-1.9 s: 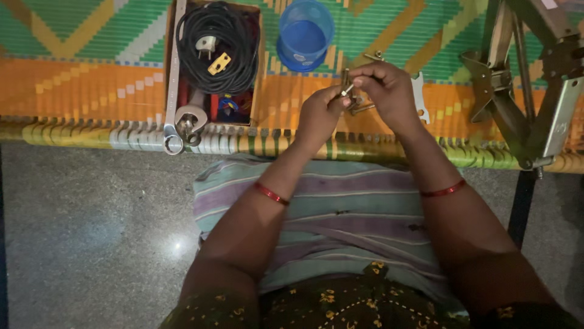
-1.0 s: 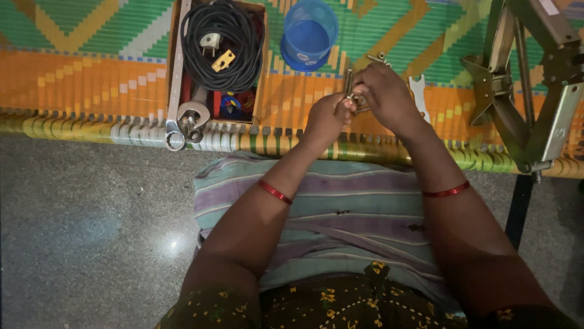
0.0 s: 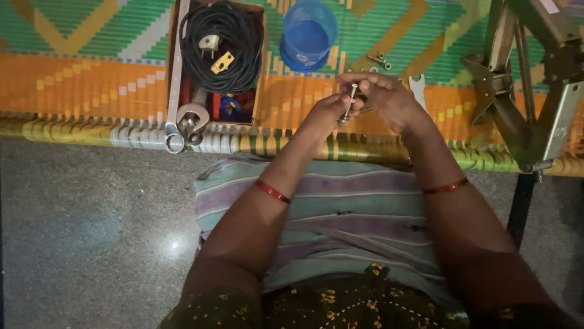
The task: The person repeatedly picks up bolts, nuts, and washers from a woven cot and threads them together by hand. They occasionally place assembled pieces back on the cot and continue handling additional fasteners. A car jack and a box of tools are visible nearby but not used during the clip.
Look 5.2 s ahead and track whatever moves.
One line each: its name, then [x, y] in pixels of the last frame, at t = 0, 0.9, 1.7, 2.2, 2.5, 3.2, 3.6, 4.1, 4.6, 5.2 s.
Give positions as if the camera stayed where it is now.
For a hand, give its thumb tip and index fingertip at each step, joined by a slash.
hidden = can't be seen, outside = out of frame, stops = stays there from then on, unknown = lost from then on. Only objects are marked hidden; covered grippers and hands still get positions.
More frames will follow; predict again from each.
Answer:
steel bolt with nut: [349, 102] [347, 95] [357, 95] [349, 94] [352, 97] [351, 94] [347, 91] [350, 85] [348, 98] [336, 91]
left hand: [348, 97]/[359, 104] [344, 99]/[346, 103] [351, 104]/[346, 102] [352, 98]/[354, 100] [350, 102]/[356, 103] [350, 103]/[351, 103] [343, 94]/[353, 95] [346, 99]/[339, 108] [338, 90]/[344, 74] [328, 86]/[334, 75]
right hand: [361, 83]/[346, 81] [349, 88]/[343, 87] [358, 80]/[360, 85] [359, 79]/[352, 75] [361, 81]/[352, 75] [356, 82]/[349, 80] [354, 79]/[346, 81] [353, 87]/[344, 88] [350, 88]/[342, 87] [345, 94]/[343, 91]

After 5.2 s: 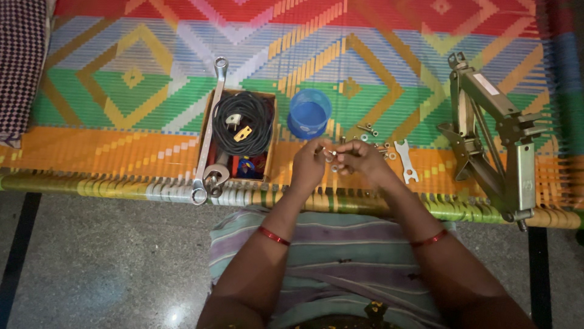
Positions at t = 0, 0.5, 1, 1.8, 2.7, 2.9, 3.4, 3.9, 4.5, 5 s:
steel bolt with nut: [331, 153] [337, 150] [334, 151] [337, 148] [336, 147] [335, 147] [336, 148] [335, 149] [337, 152] [339, 161]
left hand: [324, 149]/[328, 141] [324, 150]/[328, 145] [327, 151]/[331, 145] [327, 148]/[328, 142] [327, 147]/[326, 141] [327, 148]/[326, 144] [327, 148]/[329, 144] [330, 153]/[331, 143] [327, 157]/[331, 156] [330, 159]/[333, 162]
right hand: [339, 155]/[337, 153] [341, 153]/[339, 148] [339, 153]/[340, 150] [350, 146]/[349, 147] [348, 145]/[349, 146] [347, 144]/[348, 148] [345, 141]/[350, 148] [350, 137]/[355, 150] [349, 148]/[348, 145] [343, 150]/[353, 152]

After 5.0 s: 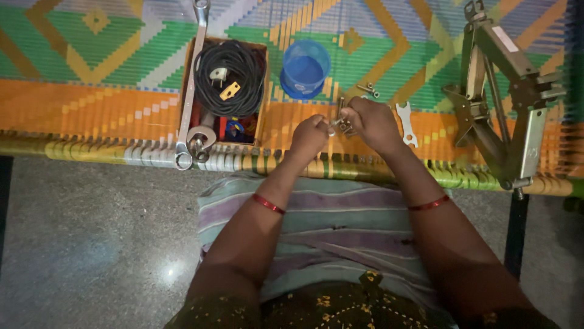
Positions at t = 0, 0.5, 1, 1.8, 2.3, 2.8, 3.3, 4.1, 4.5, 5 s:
steel bolt with nut: [337, 122] [342, 115] [341, 114] [345, 118] [337, 118] [338, 112] [341, 113] [341, 112] [392, 116] [430, 101]
left hand: [326, 120]/[329, 123] [336, 122]/[342, 127] [338, 120]/[345, 128] [339, 125]/[346, 135] [339, 126]/[344, 129] [336, 123]/[342, 130] [336, 124]/[343, 131] [340, 124]/[346, 131] [334, 118]/[334, 116] [304, 109]/[307, 106]
right hand: [342, 110]/[352, 112] [351, 105]/[350, 101] [350, 111]/[344, 112] [351, 104]/[349, 102] [336, 112]/[336, 102] [337, 117]/[333, 102] [351, 109]/[342, 99] [345, 117]/[337, 109] [397, 104]/[396, 94] [427, 105]/[431, 105]

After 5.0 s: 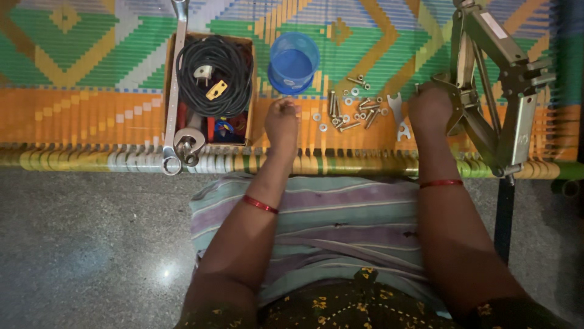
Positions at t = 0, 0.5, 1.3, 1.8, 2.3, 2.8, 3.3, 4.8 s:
left hand: [291, 104]/[294, 100] [349, 126]/[350, 114] [386, 218]/[412, 187] [391, 212]/[406, 189] [385, 191]/[417, 176] [397, 194]/[414, 181] [305, 107]/[314, 92] [313, 111]/[312, 100]
right hand: [415, 93]/[419, 94] [356, 97]/[358, 87] [294, 146]/[288, 142] [299, 143]/[294, 138] [323, 112]/[319, 107] [342, 105]/[339, 99] [408, 77]/[406, 72] [322, 118]/[321, 106]

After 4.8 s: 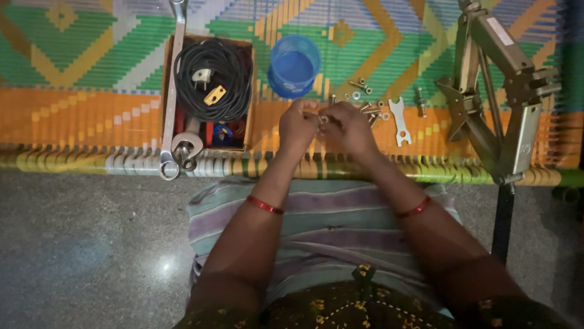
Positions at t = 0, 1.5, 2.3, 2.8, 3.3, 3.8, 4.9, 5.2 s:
flat silver washer: [322, 120] hidden [290, 101] [307, 108] [307, 105] [306, 102] [316, 103] hidden
left hand: [314, 117]/[313, 106] [300, 95]/[302, 78] [301, 94]/[301, 85] [318, 105]/[322, 93] [319, 114]/[321, 111] [303, 100]/[303, 95] [310, 104]/[314, 95] [311, 101]/[316, 98]
right hand: [323, 124]/[323, 112] [367, 102]/[358, 90] [344, 111]/[342, 106] [344, 102]/[342, 89] [329, 112]/[328, 101] [362, 114]/[359, 110] [330, 118]/[331, 109] [330, 118]/[331, 108]

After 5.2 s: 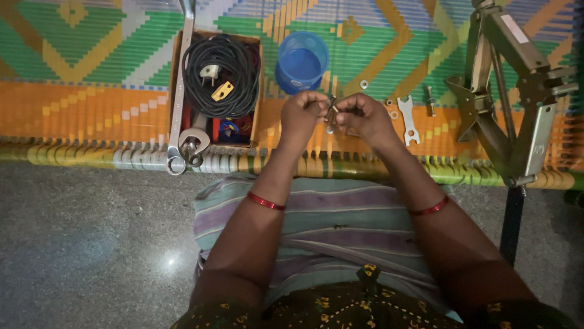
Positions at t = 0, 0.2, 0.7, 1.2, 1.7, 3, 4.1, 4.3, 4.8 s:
left hand: [321, 101]/[326, 98] [322, 102]/[323, 98] [327, 107]/[329, 101] [326, 105]/[327, 95] [330, 110]/[332, 101] [330, 113]/[331, 107] [336, 110]/[333, 105] [330, 103]/[330, 98] [332, 104]/[335, 101]
right hand: [340, 118]/[341, 108] [338, 117]/[338, 107] [341, 113]/[341, 100] [339, 115]/[337, 101] [340, 116]/[338, 100] [342, 108]/[342, 107] [352, 100]/[353, 101] [356, 97]/[357, 96] [354, 98]/[351, 91]

